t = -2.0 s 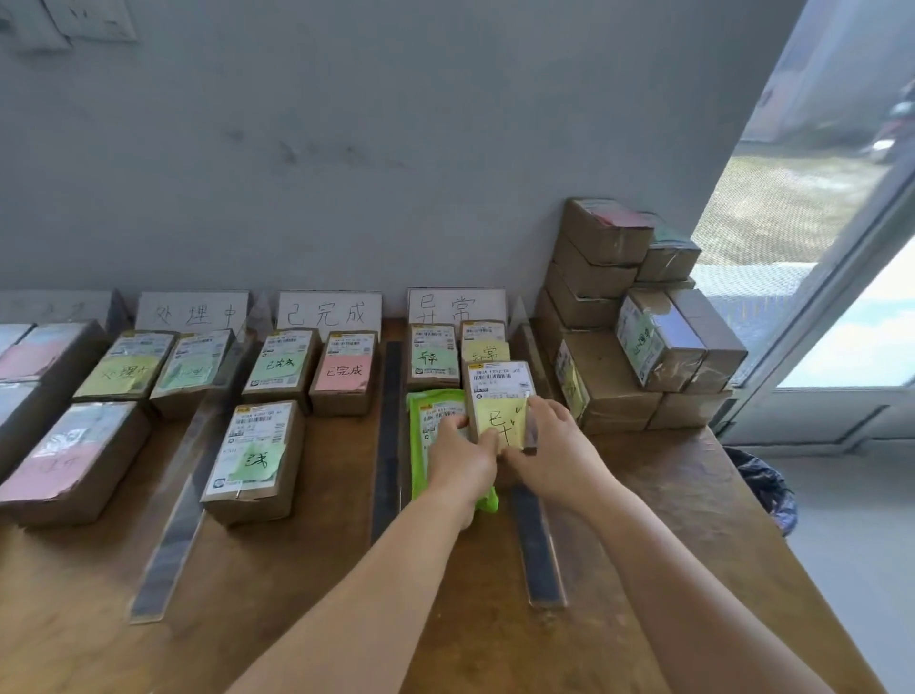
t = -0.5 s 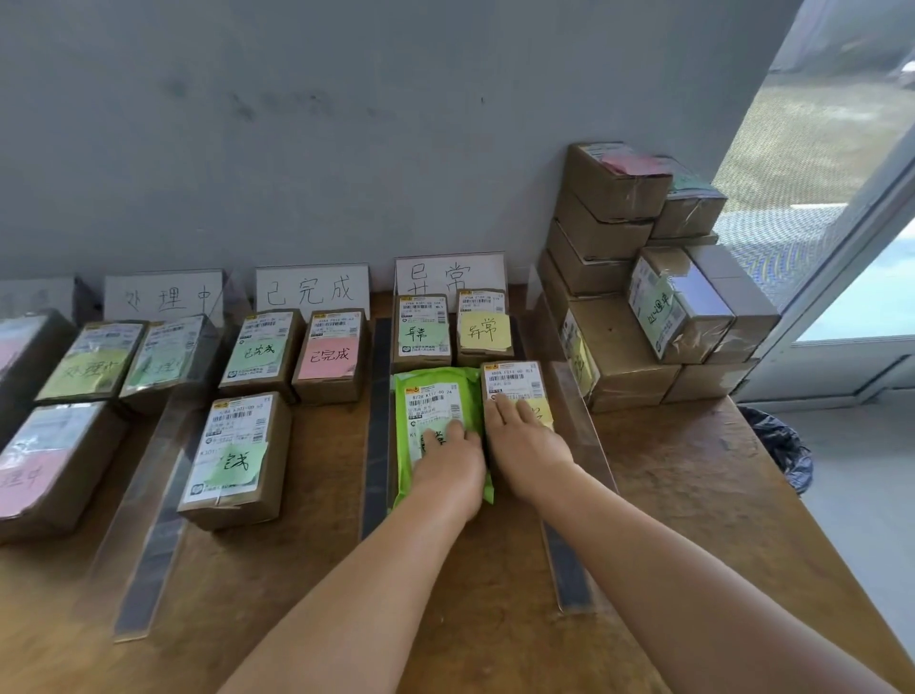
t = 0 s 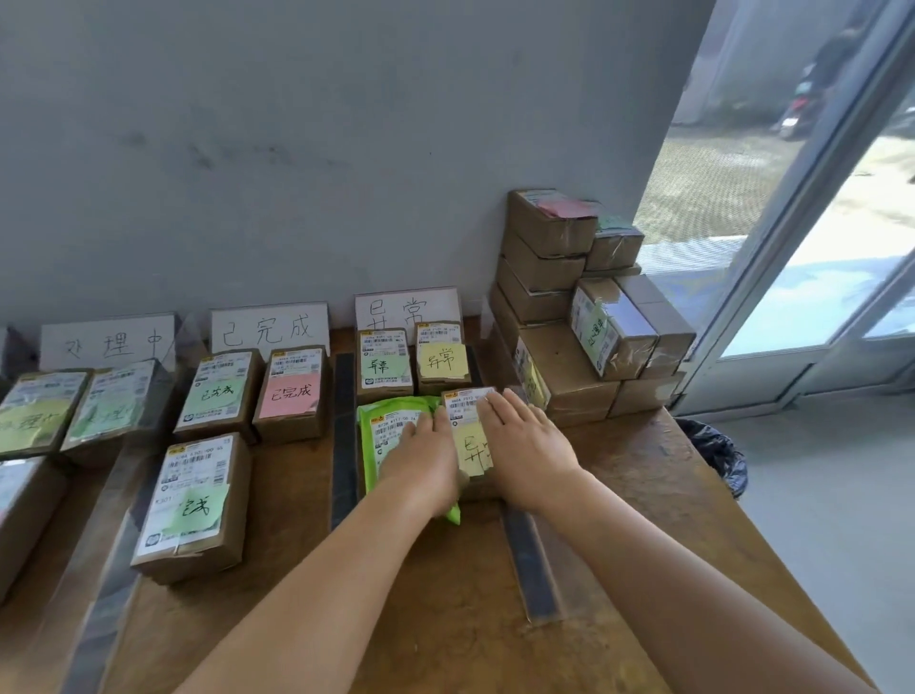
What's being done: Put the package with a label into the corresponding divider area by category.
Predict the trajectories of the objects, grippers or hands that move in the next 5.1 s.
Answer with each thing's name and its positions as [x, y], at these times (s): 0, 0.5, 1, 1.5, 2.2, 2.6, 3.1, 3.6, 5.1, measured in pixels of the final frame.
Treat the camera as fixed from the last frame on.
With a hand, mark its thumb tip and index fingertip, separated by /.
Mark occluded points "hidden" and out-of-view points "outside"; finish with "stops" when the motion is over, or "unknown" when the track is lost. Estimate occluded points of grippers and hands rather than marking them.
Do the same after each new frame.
box with smooth green 处理中 note: [612, 326] [612, 326] [612, 326] [612, 326] [605, 311] [601, 316] [626, 311] [624, 451] [618, 495]
left hand: [462, 469]/[439, 397] [620, 375]/[579, 317] [660, 344]/[603, 305] [655, 331]/[594, 298] [653, 344]/[588, 304] [641, 345]/[586, 313] [673, 387]/[660, 332] [693, 502]/[687, 456] [681, 327]/[639, 329]
right hand: [484, 455]/[477, 384] [620, 366]/[645, 302] [666, 335]/[677, 303] [647, 330]/[669, 305] [646, 330]/[671, 302] [665, 329]/[670, 305] [658, 331]/[661, 317] [672, 476]/[663, 465] [680, 371]/[665, 330]

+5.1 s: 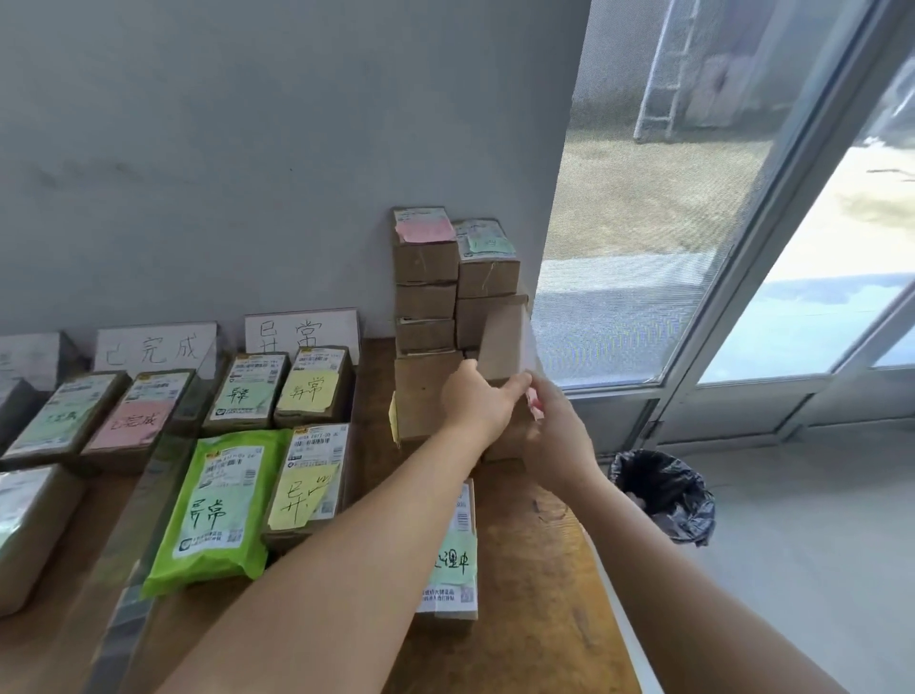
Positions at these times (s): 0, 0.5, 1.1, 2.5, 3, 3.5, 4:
box with smooth green 处理中 note: [450, 558] [450, 558] [442, 537] [139, 516] outside outside outside
box with pink 已完成 note: [508, 351] [533, 400] [532, 528] [307, 458] outside outside [73, 523]
left hand: [525, 372]/[491, 370] [493, 435]/[485, 439] [433, 587]/[405, 546] [96, 614]/[35, 534] outside outside outside
right hand: [527, 421]/[520, 372] [546, 439]/[563, 407] [556, 568]/[567, 534] [324, 545]/[320, 493] outside outside [62, 549]/[110, 497]

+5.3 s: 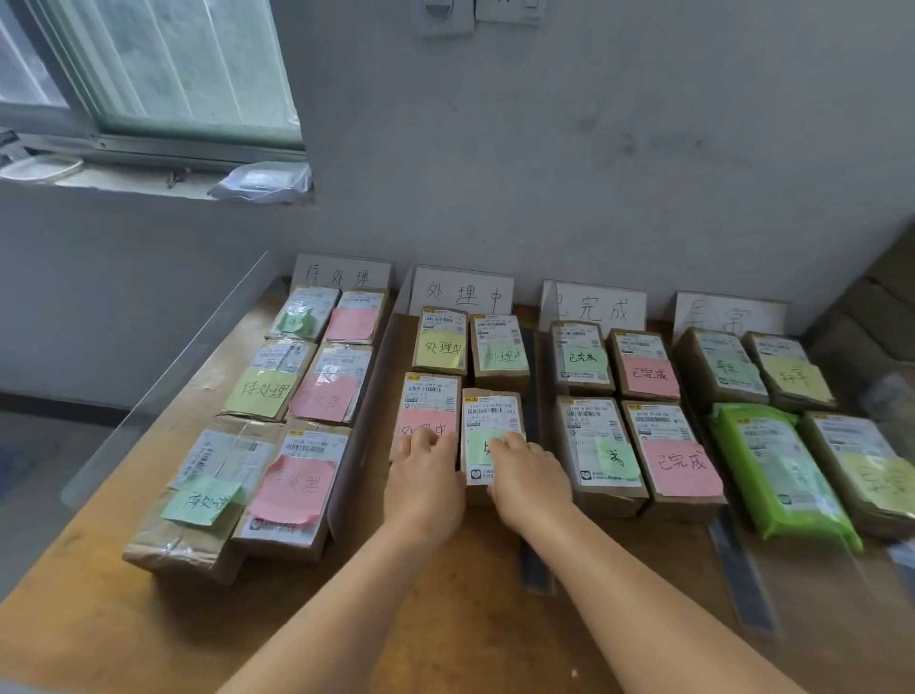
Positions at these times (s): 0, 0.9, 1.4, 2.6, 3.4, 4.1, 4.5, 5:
left hand: [458, 462]/[452, 422] [493, 439]/[491, 373] [774, 529]/[760, 437] outside outside outside outside outside
right hand: [493, 483]/[486, 443] [522, 448]/[546, 377] [813, 552]/[858, 462] outside outside outside outside outside

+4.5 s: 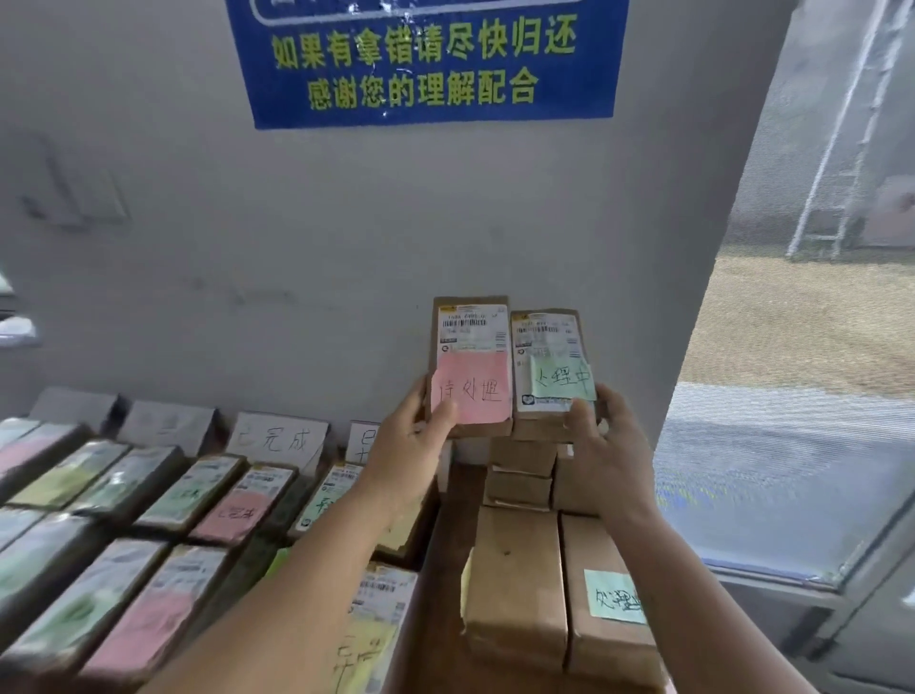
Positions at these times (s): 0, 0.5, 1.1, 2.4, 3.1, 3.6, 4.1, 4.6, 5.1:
box with pink 待处理 note: [472, 365] [250, 421] outside outside outside outside outside outside outside
box with creased green 处理中 note: [550, 373] [374, 407] [5, 604] outside outside outside outside stops
left hand: [459, 397]/[460, 372] [201, 491]/[197, 454] outside outside outside outside outside outside outside
right hand: [581, 399]/[581, 381] [381, 451]/[408, 419] outside outside outside outside outside outside outside

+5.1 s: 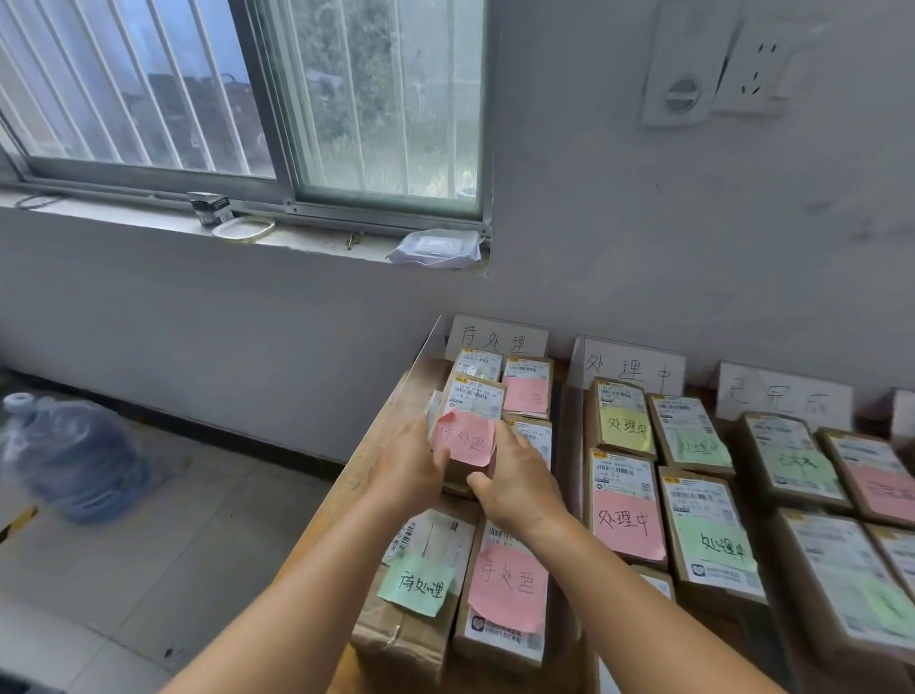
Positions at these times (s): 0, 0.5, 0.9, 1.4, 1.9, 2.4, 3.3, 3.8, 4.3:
left hand: [445, 439]/[431, 432] [558, 541]/[550, 468] [803, 693]/[794, 571] outside outside outside outside outside outside
right hand: [472, 468]/[484, 419] [587, 555]/[626, 480] outside outside unknown

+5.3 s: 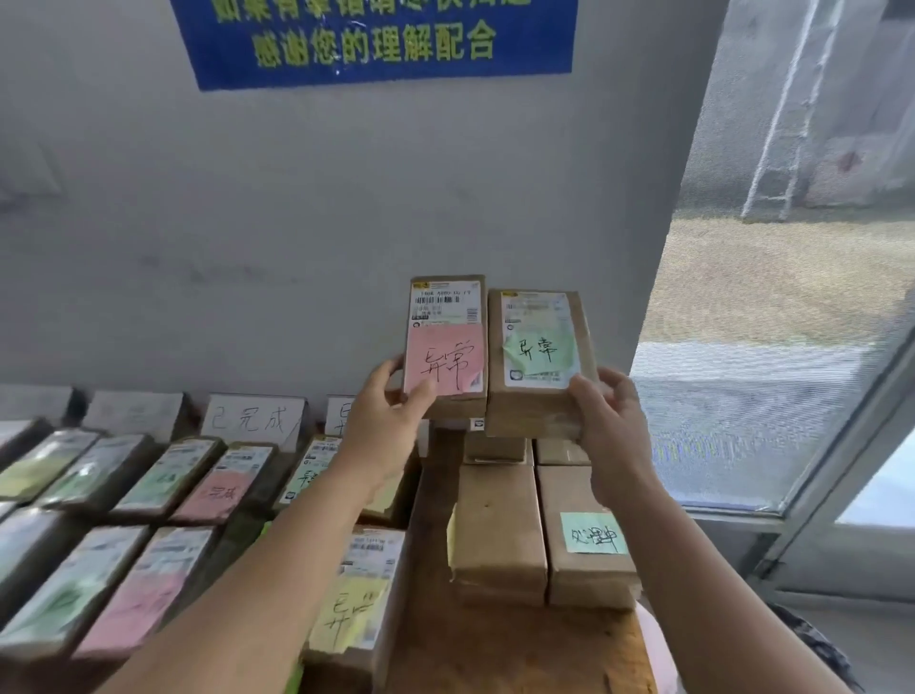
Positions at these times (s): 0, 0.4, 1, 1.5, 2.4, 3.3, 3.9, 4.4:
box with pink 异常 note: [446, 345] [278, 425] outside outside outside outside outside hidden
wide box with green 异常 note: [539, 355] [439, 412] [284, 631] outside outside outside stops
left hand: [435, 376]/[419, 355] [270, 468]/[266, 434] outside outside outside outside [286, 693]/[285, 577] [466, 492]/[443, 438]
right hand: [571, 378]/[583, 368] [451, 455]/[473, 432] outside outside outside outside outside/[384, 609] [503, 526]/[535, 460]

